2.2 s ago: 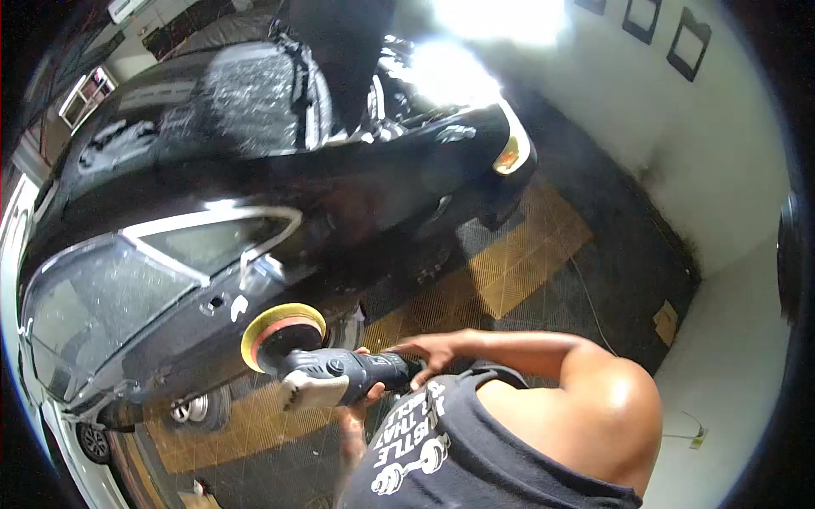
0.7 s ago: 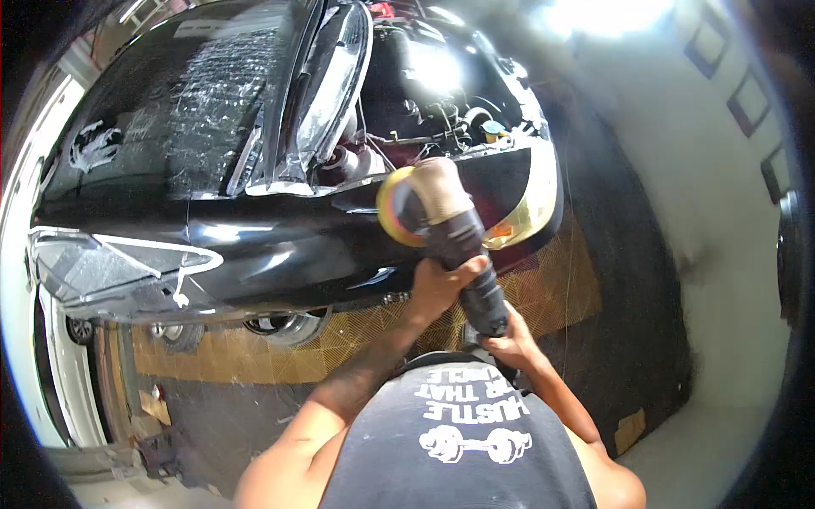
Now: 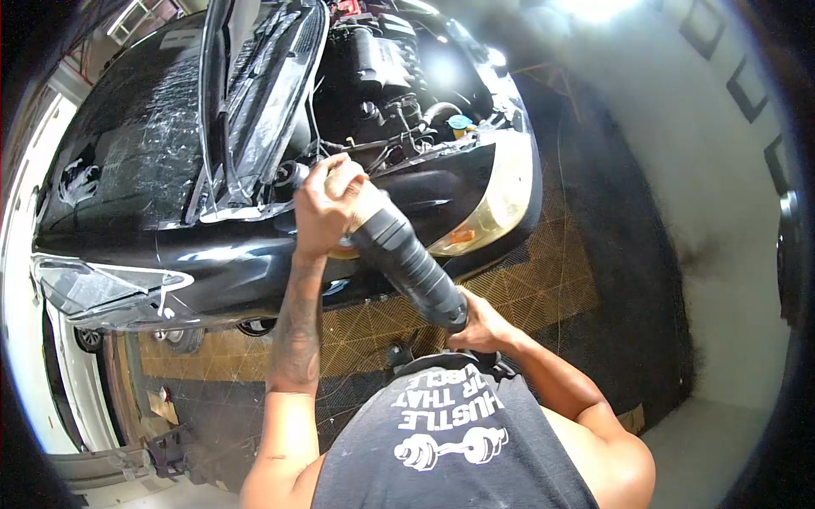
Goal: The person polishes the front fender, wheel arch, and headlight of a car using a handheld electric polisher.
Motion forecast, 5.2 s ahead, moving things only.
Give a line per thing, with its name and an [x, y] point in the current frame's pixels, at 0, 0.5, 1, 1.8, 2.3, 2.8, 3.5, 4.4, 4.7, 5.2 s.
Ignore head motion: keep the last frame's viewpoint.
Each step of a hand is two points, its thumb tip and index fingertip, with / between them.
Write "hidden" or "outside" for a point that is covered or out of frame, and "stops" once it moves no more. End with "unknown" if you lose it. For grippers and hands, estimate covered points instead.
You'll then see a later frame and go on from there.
dark gray electric polisher with yellow pad: [386, 242] [484, 201] [404, 222] [459, 211] [479, 238] [380, 256] [422, 215] [246, 286] [178, 289] [214, 280]
left hand: [364, 177]/[348, 156] [483, 134]/[483, 132] [363, 155]/[373, 152] [448, 149]/[456, 145] [470, 183]/[478, 177] [347, 200]/[352, 190] [395, 154]/[405, 147] [191, 267]/[192, 258] [130, 269]/[129, 258] [159, 254]/[159, 241]
right hand: [449, 339]/[444, 296] [511, 302]/[510, 284] [480, 319]/[467, 278] [492, 318]/[493, 311] [497, 332]/[494, 321] [442, 341]/[442, 330] [479, 330]/[478, 320] [340, 341]/[343, 322] [267, 342]/[268, 323] [301, 346]/[304, 329]

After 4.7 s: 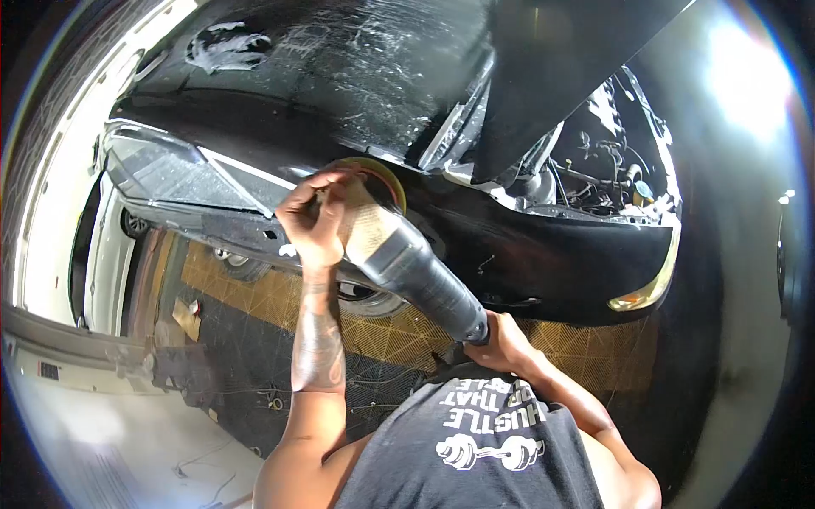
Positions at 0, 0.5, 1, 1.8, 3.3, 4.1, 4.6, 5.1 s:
dark gray electric polisher with yellow pad: [395, 248] [455, 258] [473, 265] [431, 252] [558, 301] [576, 326] [415, 285] [471, 314]
left hand: [342, 190]/[346, 175] [417, 196]/[418, 177] [438, 194]/[445, 184] [379, 182]/[385, 167] [562, 251]/[568, 233] [627, 324]/[633, 313] [407, 270]/[414, 254] [471, 299]/[477, 287]
right hand: [471, 345]/[470, 322] [505, 359]/[506, 340] [524, 369]/[523, 348] [502, 355]/[497, 330] [567, 388]/[568, 371] [535, 383]/[542, 363] [425, 345]/[438, 331] [464, 376]/[475, 365]

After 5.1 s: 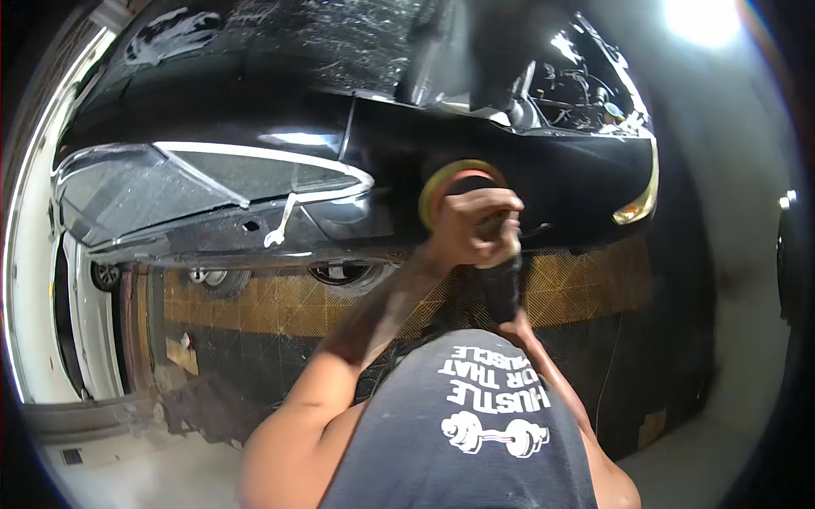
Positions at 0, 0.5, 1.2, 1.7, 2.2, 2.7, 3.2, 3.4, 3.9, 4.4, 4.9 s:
dark gray electric polisher with yellow pad: [490, 252] [411, 267] [399, 270] [356, 273] [518, 268] [563, 272] [403, 279] [459, 267] [595, 257] [459, 261] [408, 280]
left hand: [506, 223]/[511, 207] [389, 240]/[388, 224] [363, 251]/[358, 236] [308, 256]/[304, 242] [525, 232]/[536, 216] [611, 269]/[612, 260] [429, 274]/[436, 262] [495, 259]/[504, 245] [643, 247]/[645, 234] [450, 240]/[447, 231] [374, 272]/[365, 261]
right hand: [491, 324]/[497, 310] [459, 324]/[462, 308] [460, 325]/[467, 314] [447, 321]/[459, 312] [529, 333]/[533, 317] [508, 325]/[511, 312] [411, 316]/[421, 298] [446, 322]/[459, 307] [551, 321]/[552, 305] [491, 322]/[494, 311] [472, 329]/[473, 302]

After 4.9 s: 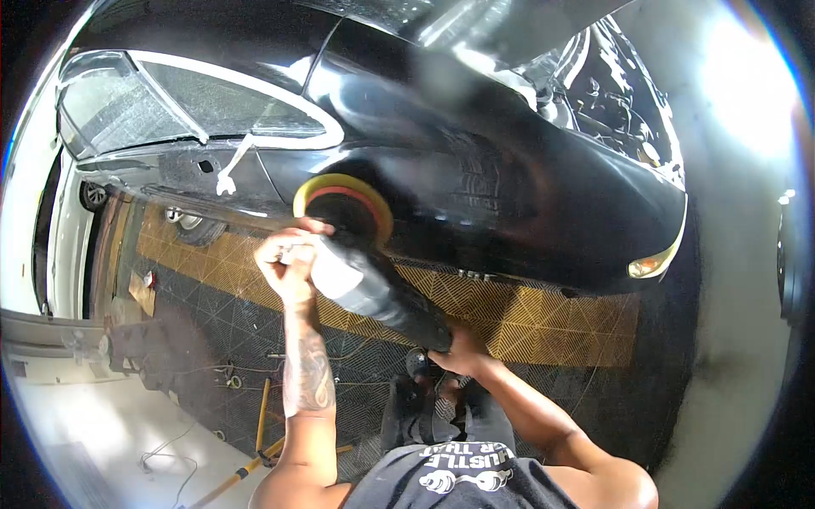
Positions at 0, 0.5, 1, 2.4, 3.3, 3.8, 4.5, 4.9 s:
dark gray electric polisher with yellow pad: [362, 275] [348, 266] [361, 269] [541, 322] [332, 280] [386, 300] [406, 284] [352, 283]
left hand: [309, 252]/[303, 235] [275, 237]/[281, 222] [302, 275]/[301, 249] [578, 344]/[583, 329] [254, 266]/[248, 255] [345, 285]/[340, 269] [372, 299]/[360, 282] [306, 283]/[300, 272]
right hand: [429, 354]/[440, 322] [442, 351]/[449, 325] [434, 339]/[437, 306] [486, 346]/[496, 324] [395, 309]/[404, 284] [428, 335]/[432, 314] [454, 315]/[464, 299] [427, 305]/[425, 280]

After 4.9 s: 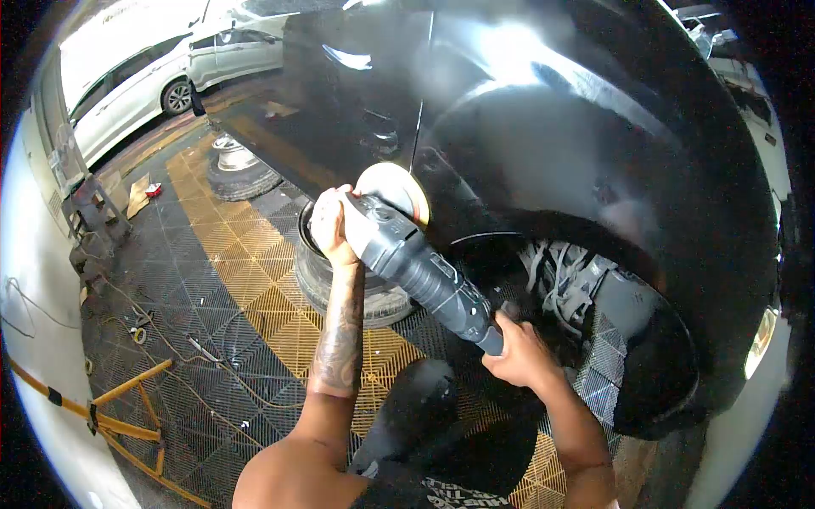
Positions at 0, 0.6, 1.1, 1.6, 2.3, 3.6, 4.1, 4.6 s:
dark gray electric polisher with yellow pad: [399, 249] [435, 269] [601, 337] [690, 408] [533, 213] [624, 264] [566, 242] [613, 276]
left hand: [332, 204]/[335, 185] [373, 213]/[375, 189] [707, 311]/[710, 279] [757, 391]/[763, 382] [510, 56]/[519, 44] [684, 133]/[689, 122] [554, 70]/[582, 62] [662, 141]/[679, 136]
right hand: [487, 358]/[497, 320] [483, 380]/[500, 347] [509, 433]/[533, 404] [555, 465]/[575, 439] [509, 400]/[524, 361] [520, 423]/[571, 357] [510, 416]/[551, 341] [519, 430]/[567, 366]

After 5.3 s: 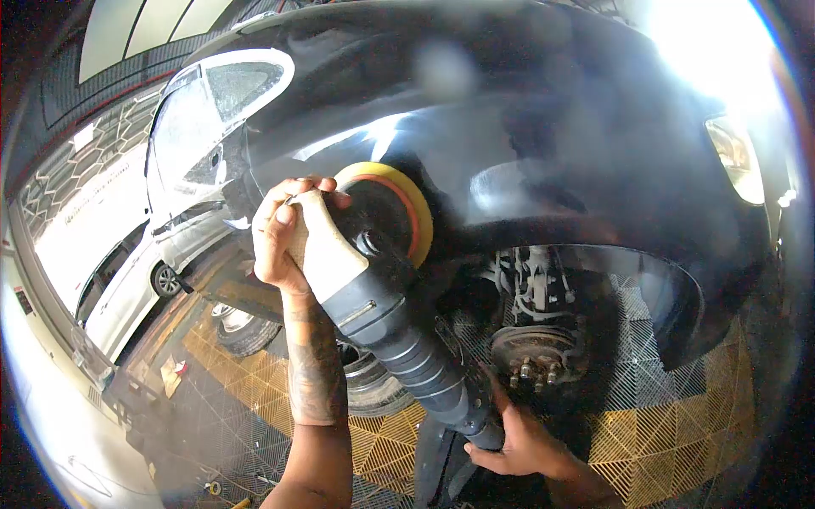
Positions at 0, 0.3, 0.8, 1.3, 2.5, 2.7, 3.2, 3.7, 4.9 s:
dark gray electric polisher with yellow pad: [374, 299] [420, 297] [434, 331] [639, 358] [379, 349] [362, 347] [356, 350] [364, 353] [355, 353]
left hand: [277, 214]/[302, 182] [326, 187]/[361, 150] [343, 238]/[369, 200] [725, 295]/[729, 274] [290, 332]/[291, 305] [274, 330]/[277, 304] [276, 342]/[285, 334] [286, 347]/[292, 341] [280, 354]/[287, 342]
right hand: [470, 447]/[487, 368] [478, 456]/[500, 382] [495, 455]/[515, 386] [536, 455]/[550, 411] [483, 430]/[487, 400] [463, 418]/[469, 388] [446, 403]/[452, 368] [453, 397]/[457, 368] [436, 396]/[443, 376]

